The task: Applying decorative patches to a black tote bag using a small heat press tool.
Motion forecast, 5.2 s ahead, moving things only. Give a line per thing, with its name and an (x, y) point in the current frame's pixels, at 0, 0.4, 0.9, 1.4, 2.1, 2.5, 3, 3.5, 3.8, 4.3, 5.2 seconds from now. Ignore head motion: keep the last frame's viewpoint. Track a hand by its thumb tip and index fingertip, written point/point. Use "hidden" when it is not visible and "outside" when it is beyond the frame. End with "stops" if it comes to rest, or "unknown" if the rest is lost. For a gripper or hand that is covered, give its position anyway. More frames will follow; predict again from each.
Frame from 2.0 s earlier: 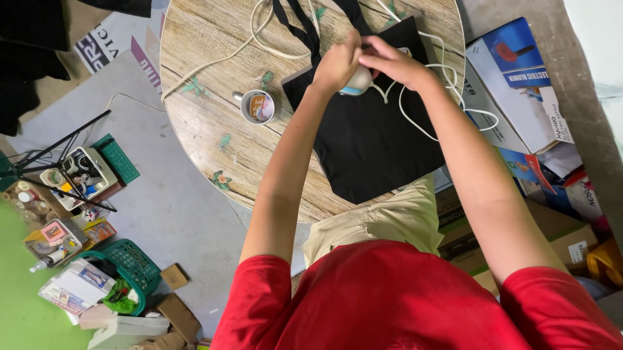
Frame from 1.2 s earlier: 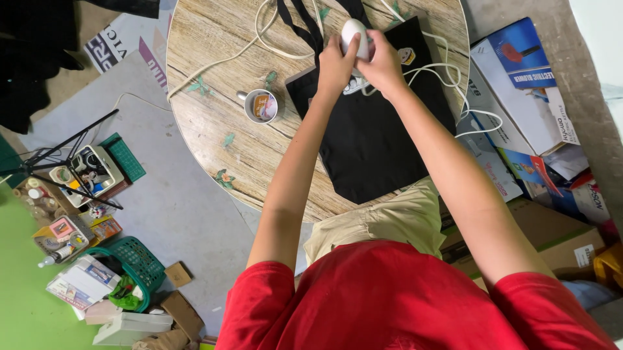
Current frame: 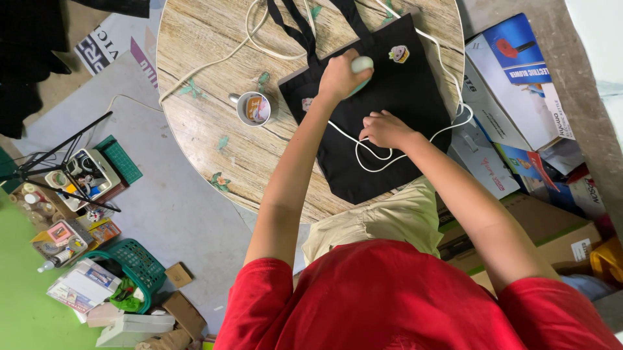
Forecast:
left hand: (371, 70)/(359, 60) (373, 81)/(364, 67) (364, 74)/(355, 58) (369, 79)/(358, 60) (364, 84)/(353, 70) (343, 86)/(339, 70) (354, 82)/(346, 73) (362, 74)/(353, 50) (366, 75)/(366, 47) (347, 80)/(342, 74) (348, 79)/(341, 69)
right hand: (370, 137)/(364, 141) (368, 106)/(367, 107) (328, 66)/(335, 64) (330, 82)/(335, 79) (328, 81)/(337, 82) (330, 82)/(335, 82) (330, 80)/(335, 82) (327, 82)/(326, 58) (328, 91)/(330, 74) (326, 80)/(334, 73) (322, 80)/(328, 74)

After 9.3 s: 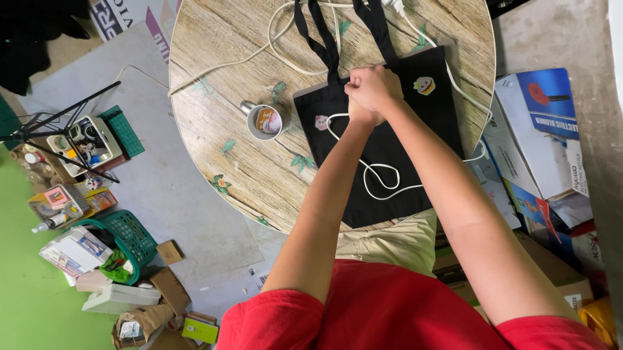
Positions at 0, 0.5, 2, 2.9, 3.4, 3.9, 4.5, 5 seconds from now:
left hand: (367, 89)/(362, 76) (368, 87)/(365, 66) (377, 88)/(372, 65) (374, 89)/(372, 75) (389, 92)/(379, 70) stops

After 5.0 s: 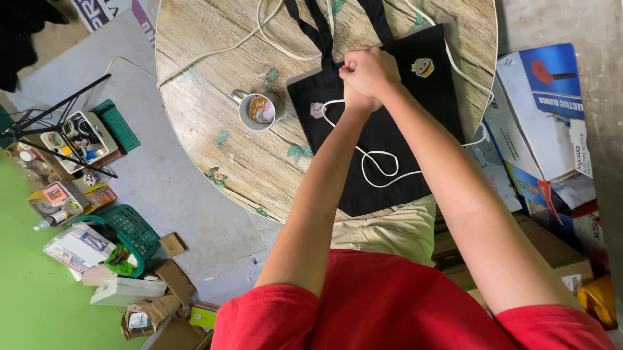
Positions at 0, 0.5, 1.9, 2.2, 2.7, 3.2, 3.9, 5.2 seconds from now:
left hand: (382, 79)/(370, 57) (373, 73)/(366, 53) (376, 73)/(370, 56) (368, 73)/(362, 58) (380, 79)/(370, 55) (384, 82)/(371, 58) stops

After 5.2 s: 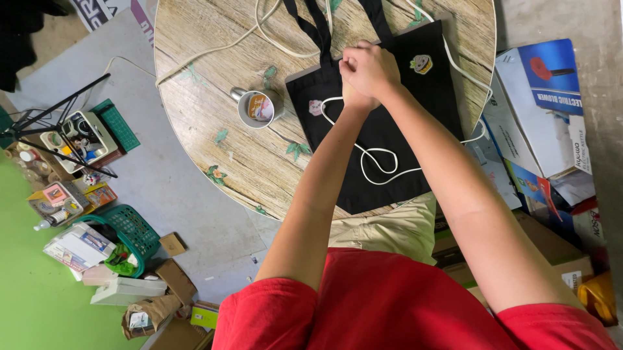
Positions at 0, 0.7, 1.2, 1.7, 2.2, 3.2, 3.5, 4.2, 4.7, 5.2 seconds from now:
small white and blue corded heat press: hidden hidden hidden (395, 69) (405, 50) (426, 77) (423, 80) (415, 84) (421, 86) (430, 86)
left hand: (380, 79)/(368, 61) (385, 69)/(377, 54) (391, 61)/(391, 46) (407, 56)/(396, 63) (413, 28)/(399, 39) (372, 95)/(370, 91) (369, 97)/(365, 94) (362, 67)/(360, 66) (371, 48)/(369, 44) (369, 100)/(367, 94)
right hand: (343, 63)/(348, 63) (353, 60)/(355, 54) (376, 51)/(385, 36) (406, 84)/(407, 84) (406, 71)/(406, 67) (427, 69)/(437, 65) (423, 74)/(431, 70) (414, 78)/(423, 72) (419, 77)/(434, 74) (424, 77)/(443, 74)

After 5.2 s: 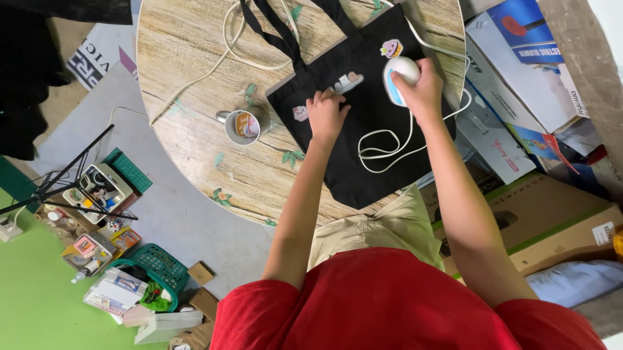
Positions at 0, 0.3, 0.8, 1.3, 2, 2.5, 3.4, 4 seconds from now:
small white and blue corded heat press: (401, 81) (383, 89) (384, 92) (387, 91) (427, 80) (432, 74) (439, 63) (491, 12)
left hand: (347, 106)/(343, 100) (343, 104)/(342, 103) (328, 110)/(325, 111) (337, 72)/(339, 62) (396, 67)/(397, 36) (393, 58)/(394, 40) (380, 79)/(377, 79) (440, 70)/(434, 61)
right hand: (392, 73)/(411, 66) (373, 85)/(391, 77) (374, 88)/(391, 80) (378, 86)/(396, 78) (419, 73)/(440, 66) (423, 73)/(441, 64) (431, 69)/(447, 54) (477, 20)/(503, 2)

